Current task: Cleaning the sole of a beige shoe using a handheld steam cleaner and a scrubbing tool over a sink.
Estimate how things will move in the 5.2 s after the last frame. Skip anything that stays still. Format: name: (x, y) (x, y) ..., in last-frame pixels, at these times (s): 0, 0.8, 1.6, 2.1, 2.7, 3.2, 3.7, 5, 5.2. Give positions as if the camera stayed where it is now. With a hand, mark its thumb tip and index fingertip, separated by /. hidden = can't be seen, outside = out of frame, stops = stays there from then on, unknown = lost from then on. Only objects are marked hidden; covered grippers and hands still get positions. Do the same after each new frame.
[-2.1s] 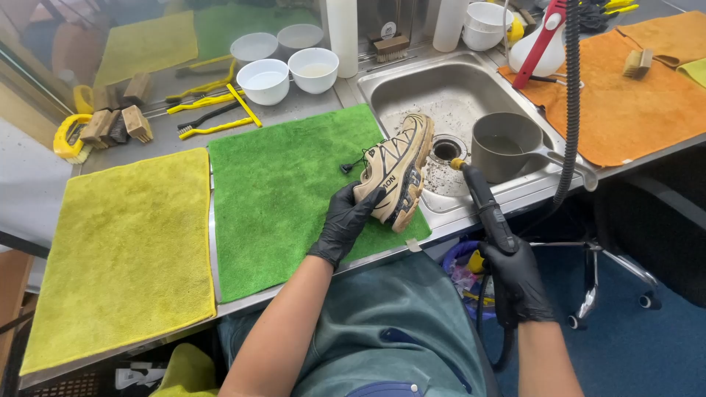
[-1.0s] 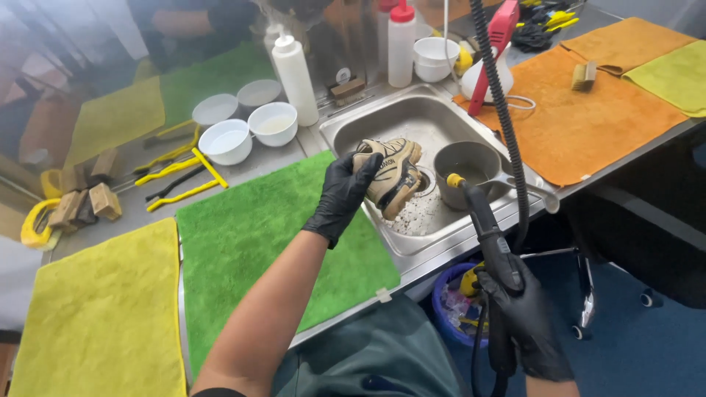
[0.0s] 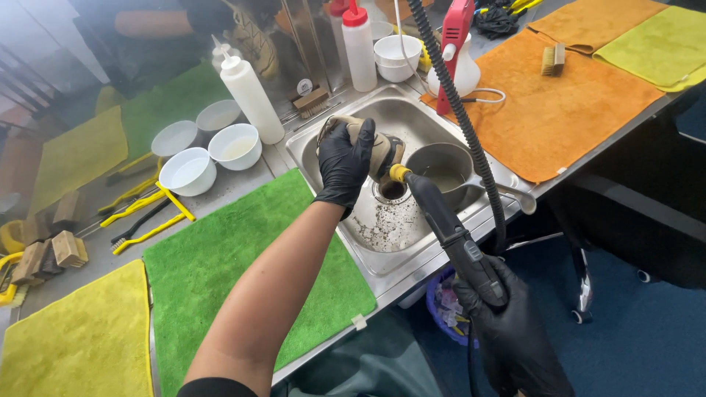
beige sneaker: (373, 147) (367, 134) (353, 138) (335, 160) (327, 163) (318, 167) (308, 173) (304, 172) (302, 172)
black steam cleaner gun with yellow brush nozzle: (452, 234) (431, 222) (421, 216) (404, 199) (378, 220) (381, 223) (375, 213) (379, 209) (374, 214)
left hand: (368, 120)/(366, 135) (353, 114)/(350, 135) (321, 105)/(331, 116) (304, 121)/(317, 138) (300, 112)/(306, 140) (282, 119)/(288, 146) (284, 120)/(286, 146) (266, 143)/(266, 149) (267, 143)/(267, 147)
right hand: (455, 281)/(466, 255) (430, 267)/(444, 245) (418, 257)/(428, 254) (402, 241)/(411, 241) (378, 258)/(392, 246) (385, 258)/(395, 248) (378, 253)/(388, 247) (375, 233)/(382, 229) (377, 241)/(380, 239)

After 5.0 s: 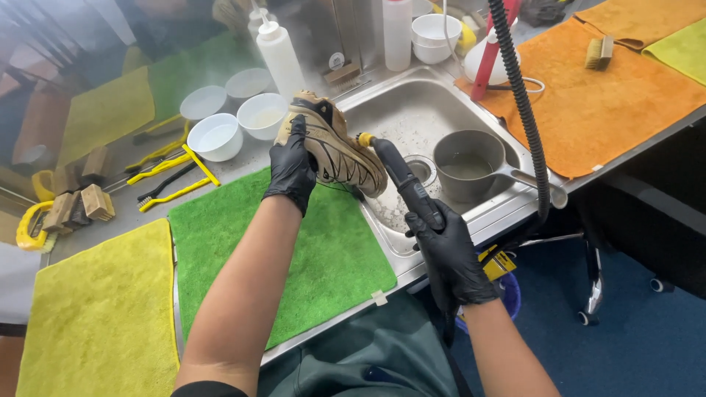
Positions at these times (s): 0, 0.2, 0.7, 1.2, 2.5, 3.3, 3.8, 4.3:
beige sneaker: (333, 146) (331, 146) (333, 140) (329, 145) (330, 144) (332, 143) (336, 142) (351, 124)
black steam cleaner gun with yellow brush nozzle: (410, 187) (405, 192) (417, 201) (415, 203) (407, 197) (403, 208) (417, 212) (430, 205)
left hand: (299, 113)/(298, 119) (300, 113)/(299, 117) (302, 108)/(299, 117) (299, 111)/(298, 123) (305, 112)/(300, 124) (308, 107)/(301, 118) (309, 110)/(303, 122) (361, 109)/(322, 104)
right hand: (405, 211)/(410, 208) (407, 219)/(409, 217) (420, 229)/(426, 227) (413, 226)/(415, 234) (407, 224)/(408, 230) (412, 237)/(415, 241) (421, 241)/(429, 238) (429, 237)/(432, 228)

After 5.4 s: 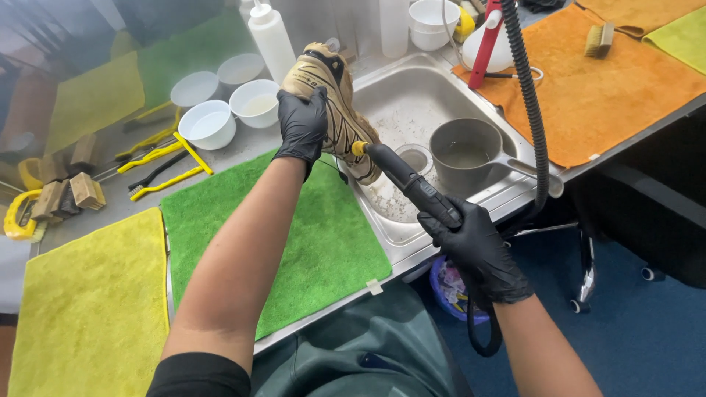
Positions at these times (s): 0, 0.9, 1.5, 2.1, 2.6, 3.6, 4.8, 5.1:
beige sneaker: (335, 110) (336, 110) (332, 118) (330, 115) (336, 116) (335, 120) (330, 127) (330, 123)
black steam cleaner gun with yellow brush nozzle: (414, 185) (417, 189) (399, 192) (407, 203) (436, 176) (400, 142) (393, 154) (393, 143)
left hand: (325, 82)/(299, 88) (332, 86)/(301, 89) (328, 96)/(297, 102) (322, 93)/(287, 99) (337, 91)/(305, 95) (335, 93)/(300, 96) (324, 97)/(294, 104) (325, 101)/(300, 106)
right hand: (417, 217)/(426, 218) (422, 222)/(433, 215) (402, 225)/(415, 215) (414, 238)/(425, 226) (435, 212)/(445, 201) (404, 179)/(419, 175) (398, 189)/(414, 186) (404, 182)/(412, 179)

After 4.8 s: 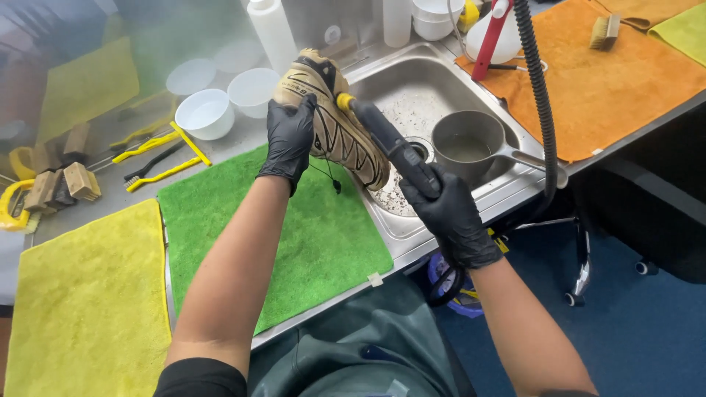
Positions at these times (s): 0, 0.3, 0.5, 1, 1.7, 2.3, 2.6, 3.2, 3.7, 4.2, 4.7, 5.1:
beige sneaker: (332, 119) (332, 116) (335, 118) (347, 114) (358, 109) (346, 110) (345, 109) (343, 112) (340, 114) (334, 109) (333, 112) (323, 113)
black steam cleaner gun with yellow brush nozzle: (397, 149) (398, 138) (416, 166) (439, 182) (442, 174) (435, 177) (438, 197) (437, 186) (432, 176) (431, 170) (434, 166) (421, 180)
left hand: (327, 88)/(295, 95) (328, 92)/(302, 98) (328, 90)/(305, 95) (340, 86)/(318, 87) (344, 86)/(325, 85) (331, 83)/(314, 77) (324, 82)/(309, 78) (323, 86)/(308, 81) (320, 87)/(304, 84) (313, 85)/(293, 82) (312, 90)/(296, 90) (297, 86)/(281, 86)
right hand: (402, 185)/(418, 182) (409, 177)/(417, 174) (419, 198)/(431, 195) (445, 221)/(455, 206) (446, 207)/(457, 214) (437, 209)/(448, 213) (439, 230)/(450, 236) (441, 216)/(452, 225) (434, 205)/(438, 201) (434, 200)/(437, 199) (438, 195)/(441, 193) (425, 211)/(434, 215)

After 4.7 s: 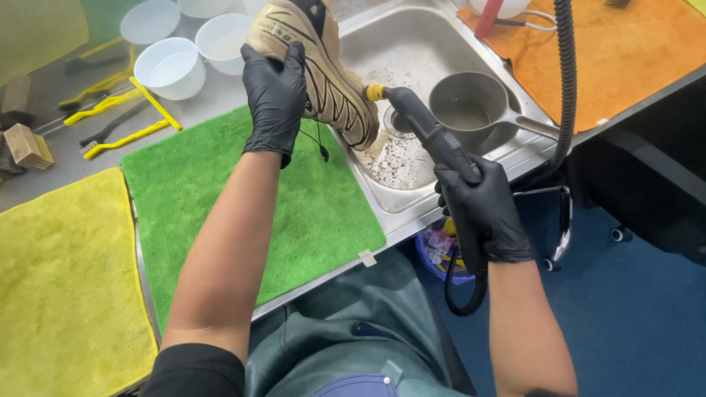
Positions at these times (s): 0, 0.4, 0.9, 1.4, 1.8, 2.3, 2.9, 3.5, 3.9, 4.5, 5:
beige sneaker: (320, 69) (309, 70) (298, 69) (292, 73) (287, 75) (284, 78) (282, 80) (283, 81) (281, 80) (282, 78) (347, 46)
black steam cleaner gun with yellow brush nozzle: (435, 136) (419, 151) (425, 170) (420, 158) (423, 173) (421, 155) (408, 127) (421, 184) (420, 177) (403, 180) (527, 185)
left hand: (296, 41)/(277, 41) (277, 35)/(258, 36) (259, 35)/(241, 39) (250, 39)/(234, 42) (243, 45)/(224, 48) (237, 50)/(222, 57) (234, 60)/(219, 62) (234, 59)/(225, 70) (231, 61)/(222, 75) (233, 60)/(222, 69) (325, 9)/outside
right hand: (437, 169)/(440, 166) (422, 186)/(431, 190) (428, 203)/(435, 204) (423, 191)/(427, 191) (427, 203)/(431, 205) (421, 185)/(424, 194) (406, 158)/(409, 163) (422, 214)/(427, 217) (421, 208)/(426, 218) (404, 215)/(417, 217) (529, 227)/(530, 210)

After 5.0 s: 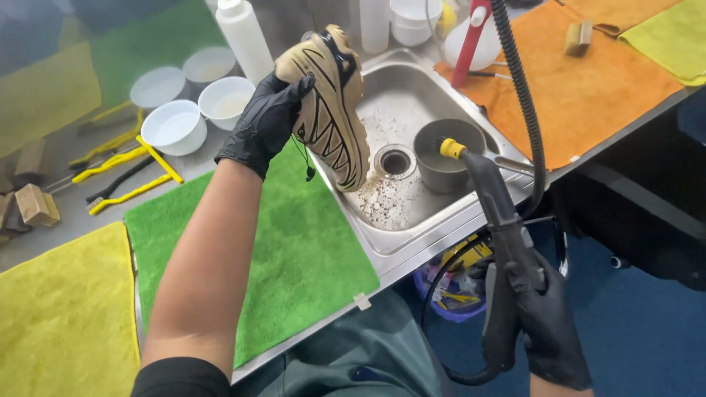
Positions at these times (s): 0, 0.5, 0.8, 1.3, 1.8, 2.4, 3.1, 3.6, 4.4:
beige sneaker: (331, 107) (381, 150) (379, 163) (360, 172) (350, 177) (340, 186) stops
black steam cleaner gun with yellow brush nozzle: (505, 223) (547, 248) (484, 271) (456, 261) (429, 276) (425, 254) (425, 263) (428, 261) (432, 244)
left hand: (310, 79)/(314, 58) (413, 127)/(395, 128) (395, 165)/(385, 138) (361, 178)/(368, 153) (346, 202)/(349, 188) (325, 212)/(327, 188) (325, 209)/(327, 191) (332, 197)/(322, 187) (338, 203)/(323, 191)
right hand: (510, 264)/(512, 246) (557, 293)/(570, 271) (498, 308)/(511, 292) (463, 298)/(463, 285) (438, 310)/(445, 288) (432, 283)/(431, 270) (435, 294)/(436, 272) (437, 293)/(436, 276) (425, 274)/(436, 271)

